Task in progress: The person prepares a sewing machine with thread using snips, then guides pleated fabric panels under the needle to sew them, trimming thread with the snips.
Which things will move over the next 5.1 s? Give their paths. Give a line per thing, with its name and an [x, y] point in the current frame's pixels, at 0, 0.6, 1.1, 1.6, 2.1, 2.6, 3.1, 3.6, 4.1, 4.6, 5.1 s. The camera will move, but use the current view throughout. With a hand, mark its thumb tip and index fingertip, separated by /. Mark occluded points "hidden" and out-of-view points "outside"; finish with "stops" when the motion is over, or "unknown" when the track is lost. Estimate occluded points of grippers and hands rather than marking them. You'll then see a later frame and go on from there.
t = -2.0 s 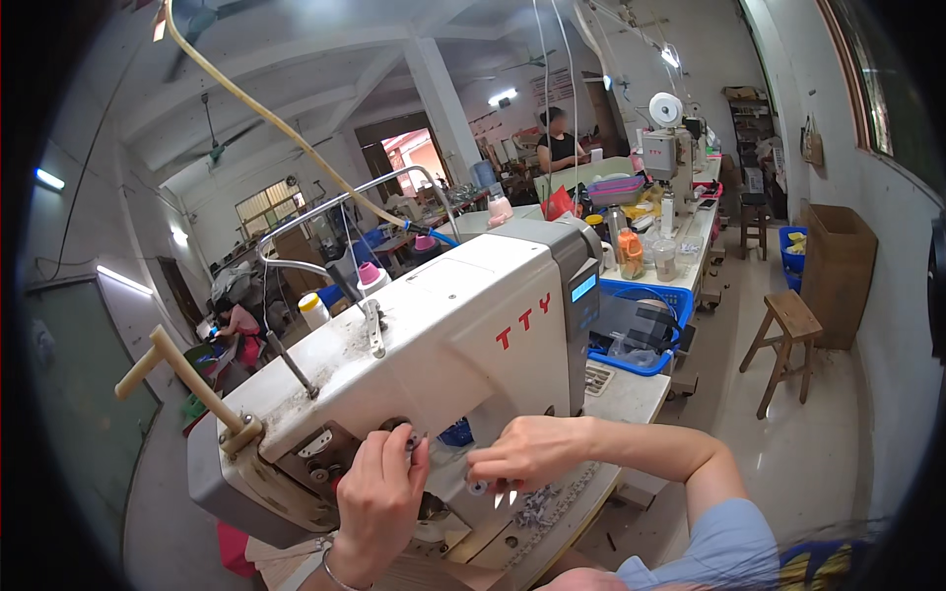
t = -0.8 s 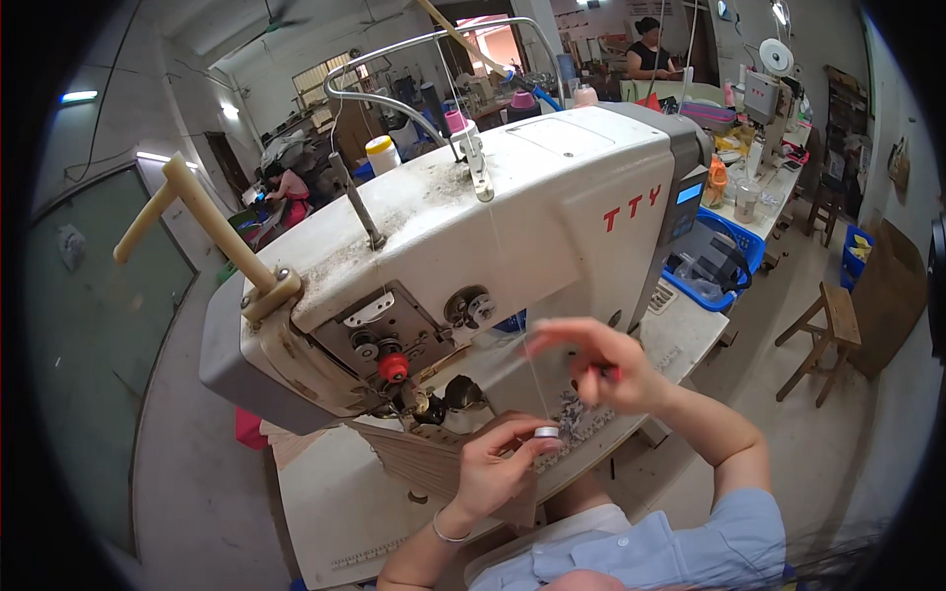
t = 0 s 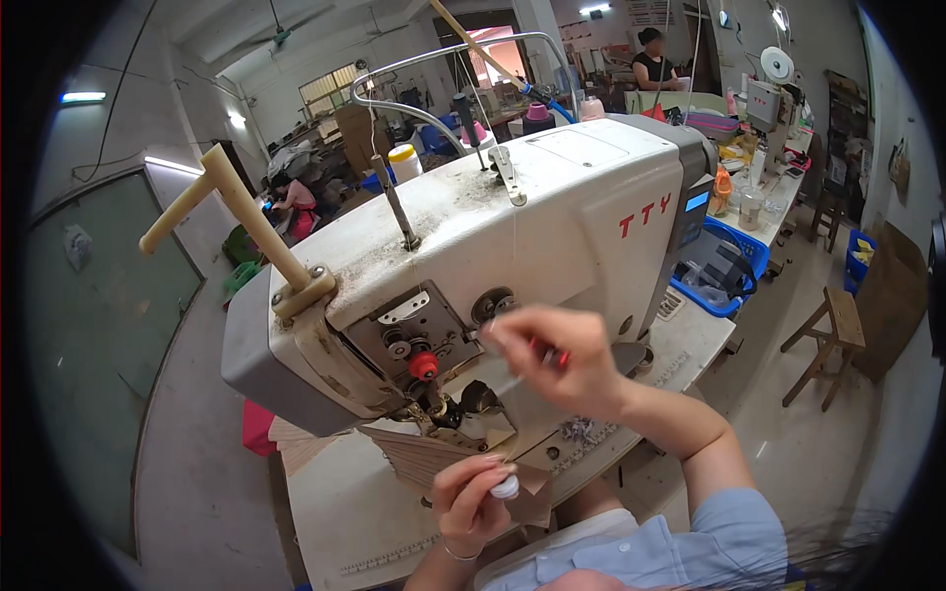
red and blue thread snips: [553, 356] [563, 349] [564, 320] [540, 364] [550, 315] [541, 345] [562, 307] [578, 309] [523, 353] [586, 429] [679, 389]
bobbin full of white thread: [504, 486] [552, 450] [550, 427] [547, 402] [544, 377] [518, 404] [474, 426] [367, 501] [424, 542] [548, 442] [661, 379]
left hand: [501, 472]/[500, 465] [547, 451]/[548, 434] [542, 433]/[544, 412] [537, 414]/[536, 394] [536, 388]/[535, 365] [512, 409]/[511, 394] [479, 432]/[473, 413] [370, 506]/[372, 477] [446, 539]/[433, 517] [545, 453]/[542, 444] [563, 463]/[542, 455]
right hand: [516, 331]/[509, 330] [533, 339]/[527, 331] [528, 311]/[526, 312] [507, 354]/[510, 344] [532, 327]/[533, 316] [498, 335]/[507, 325] [523, 295]/[525, 297] [541, 323]/[566, 293] [497, 342]/[514, 322] [553, 444]/[539, 431] [676, 368]/[651, 372]

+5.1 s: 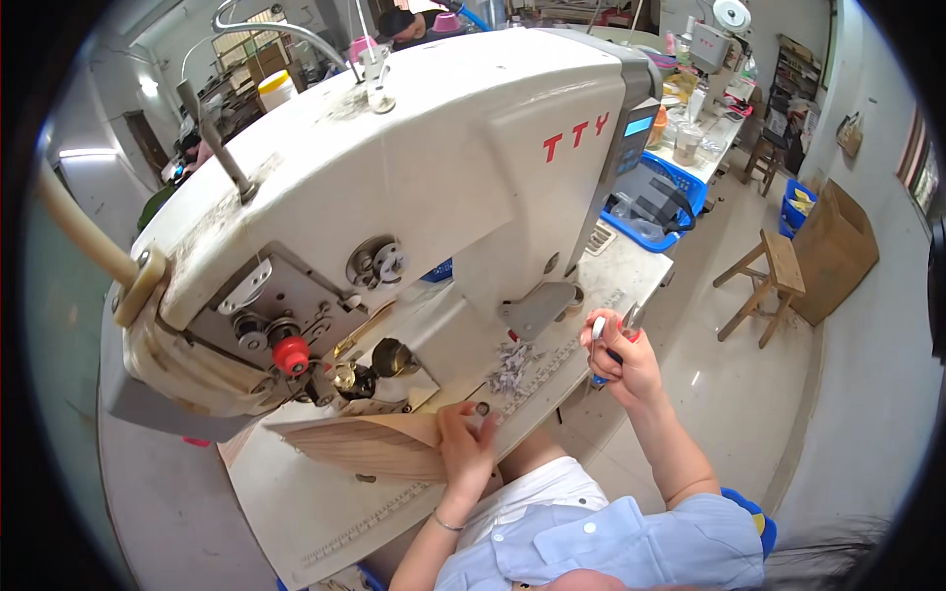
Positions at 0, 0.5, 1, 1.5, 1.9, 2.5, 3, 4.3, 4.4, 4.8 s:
red and blue thread snips: [621, 340] [594, 342] [515, 381] [489, 409] [473, 419] [457, 434] [462, 381] [410, 369] [411, 366] hidden
bobbin full of white thread: [599, 328] [557, 342] [477, 394] [439, 410] [427, 424] [400, 419] [396, 429] hidden hidden hidden
metal bobbin case: [482, 409] [470, 407] [456, 395] [431, 409] [425, 419] [407, 413] [402, 427] [377, 388] [374, 385] hidden
left hand: [496, 419]/[473, 411] [481, 408]/[469, 410] [464, 410]/[448, 392] [441, 423]/[423, 395] [431, 433]/[420, 406] [401, 428]/[394, 404] [398, 432]/[386, 402] [382, 425]/[393, 409] [381, 423]/[398, 412] [316, 419]/[336, 403]
right hand: [616, 317]/[586, 320] [571, 334]/[558, 331] [483, 391]/[482, 378] [449, 409]/[443, 399] [435, 421]/[431, 394] [422, 439]/[413, 427] [421, 394]/[421, 398] [383, 389]/[385, 383] [380, 383]/[381, 376] [368, 370]/[373, 353]

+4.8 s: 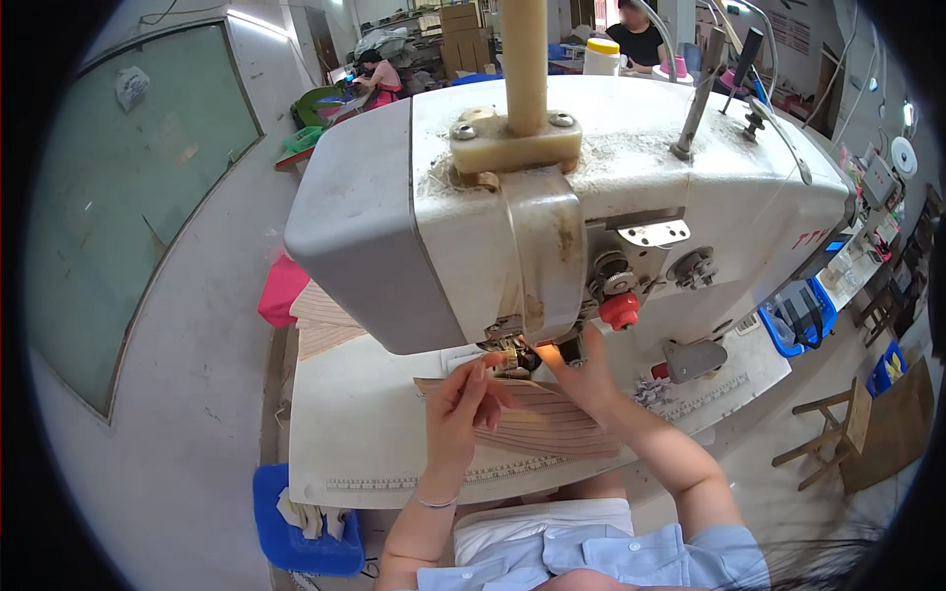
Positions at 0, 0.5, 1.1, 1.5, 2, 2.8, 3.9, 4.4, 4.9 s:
red and blue thread snips: hidden hidden hidden [507, 395] [584, 378] [644, 388] hidden hidden hidden
beige pleated fabric panel: [525, 418] [525, 418] [525, 418] [525, 418] [518, 416] [551, 434] [536, 413] [514, 412] [505, 407]
left hand: [478, 368]/[501, 361] [469, 364]/[490, 361] [225, 477]/[230, 466] [232, 546]/[240, 528] [351, 546]/[337, 515] [528, 416]/[529, 406] [519, 380]/[517, 383] [467, 350]/[475, 354] [474, 351]/[472, 346]
right hand: [537, 344]/[547, 330] [549, 346]/[552, 340] [568, 366]/[582, 350] [500, 406]/[501, 379] [570, 384]/[561, 378] [626, 380]/[629, 363] [570, 275]/[573, 270] [598, 295]/[591, 307] [570, 319]/[569, 337]

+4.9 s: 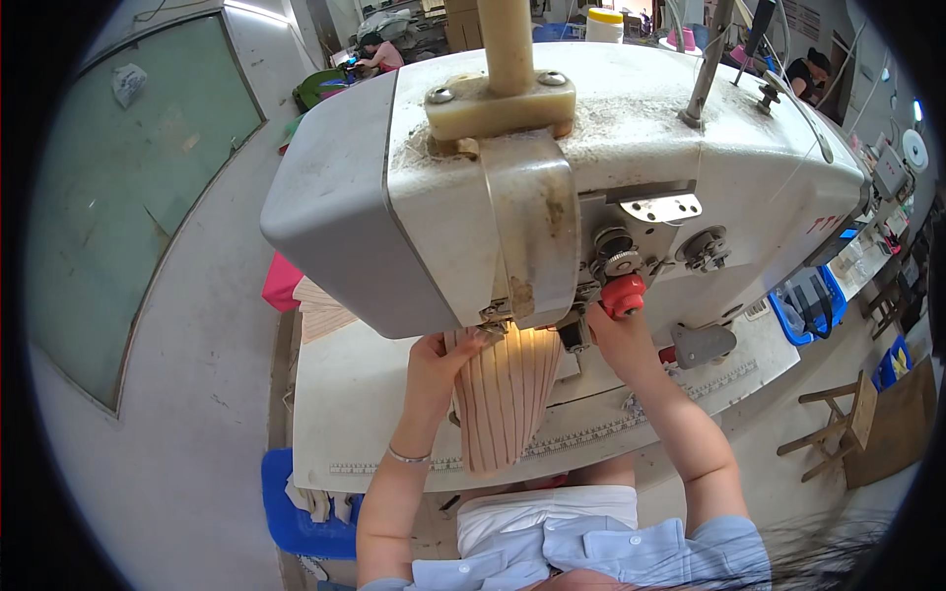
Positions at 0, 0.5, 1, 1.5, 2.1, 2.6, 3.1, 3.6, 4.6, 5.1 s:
red and blue thread snips: hidden hidden [598, 320] [592, 380] [631, 374] [627, 362] [630, 352] hidden hidden hidden
beige pleated fabric panel: [507, 392] [522, 381] [515, 382] [512, 389] [532, 383] [531, 373] [534, 367] [522, 347] [486, 340] [482, 338]
left hand: [475, 333]/[474, 328] [473, 311]/[465, 301] [469, 307]/[458, 295] [474, 329]/[470, 311] [467, 328]/[471, 317] [451, 353]/[467, 337] [517, 415]/[521, 408] [502, 367]/[509, 369] [493, 338]/[501, 362] [485, 338]/[495, 354]
right hand: [574, 300]/[573, 319] [573, 295]/[575, 318] [575, 311]/[585, 302] [585, 377]/[574, 379] [604, 384]/[595, 352] [603, 365]/[591, 335] [605, 355]/[593, 328] [594, 307]/[587, 309] [558, 350]/[556, 335] [561, 348]/[557, 336]

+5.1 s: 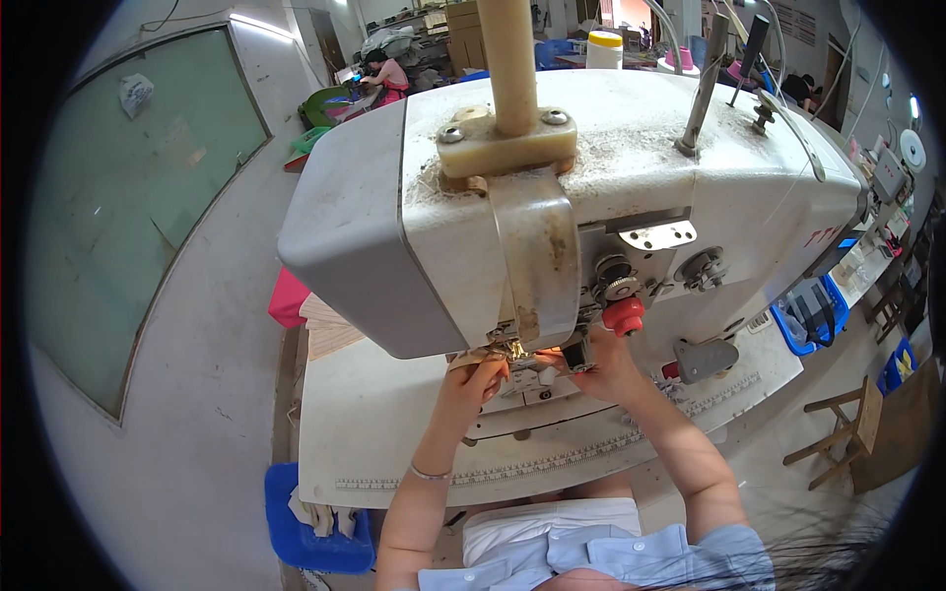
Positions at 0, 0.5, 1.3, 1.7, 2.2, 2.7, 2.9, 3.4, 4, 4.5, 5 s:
red and blue thread snips: hidden hidden [533, 405] [548, 401] [531, 416] [528, 417] [519, 435] [615, 355] [568, 436] [586, 438] [586, 438]
beige pleated fabric panel: [488, 358] [440, 385] [464, 406] [467, 406] [458, 408] [457, 409] [460, 410] [481, 408] [473, 379] stops
small white fabric label: hidden hidden hidden hidden hidden hidden hidden hidden hidden [621, 411] [612, 386]
left hand: [491, 357]/[500, 372] [482, 406]/[498, 407] [488, 437]/[475, 428] [493, 435]/[485, 427] [452, 437]/[447, 423] [458, 448]/[450, 432] [456, 447]/[447, 434] [473, 425]/[453, 391] [540, 476]/[550, 461] [616, 415]/[613, 406] [604, 387]/[609, 379]
right hand: [565, 366]/[561, 355] [612, 353]/[607, 338] [520, 421]/[515, 393] [529, 418]/[527, 391] [509, 429]/[511, 405] [500, 432]/[507, 412] [503, 442]/[504, 423] [571, 365]/[589, 352] [567, 450]/[572, 427] [629, 453]/[634, 440] [619, 392]/[617, 383]

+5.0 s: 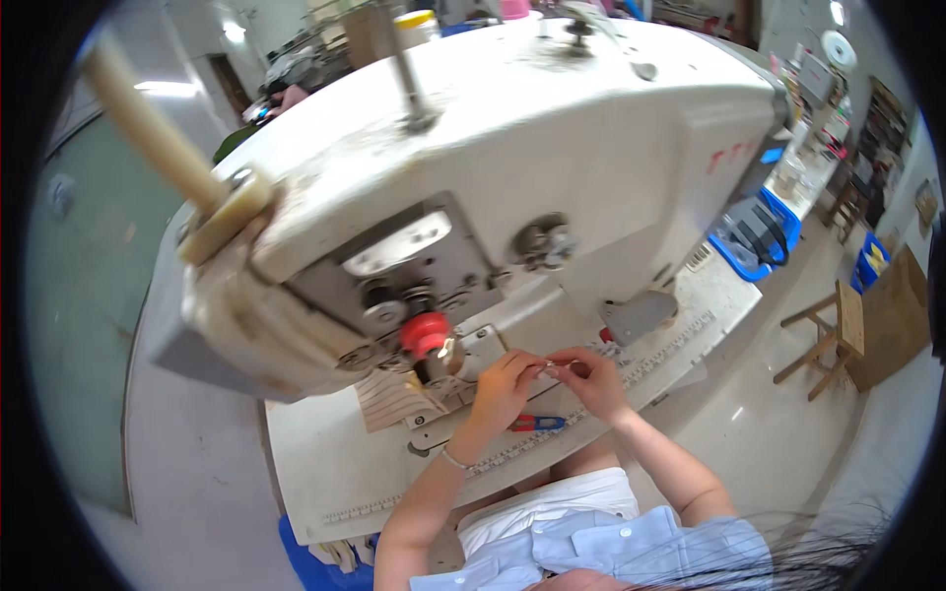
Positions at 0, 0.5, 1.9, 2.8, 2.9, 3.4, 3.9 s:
beige pleated fabric panel: [399, 396] [399, 396] [408, 398] [399, 418] [400, 418] [397, 417] [388, 417]
small white fabric label: [547, 366] [557, 372] [452, 366] hidden hidden hidden hidden
left hand: [538, 370]/[541, 360] [543, 380]/[542, 364] [409, 375]/[406, 362] [419, 377]/[405, 346] [421, 377]/[408, 346] [415, 375]/[423, 368] [382, 349]/[397, 338]
right hand: [555, 371]/[553, 361] [560, 365]/[560, 365] [453, 354]/[457, 346] [446, 345]/[466, 352] [446, 347]/[467, 355] [469, 350]/[467, 346] [489, 358]/[481, 350]

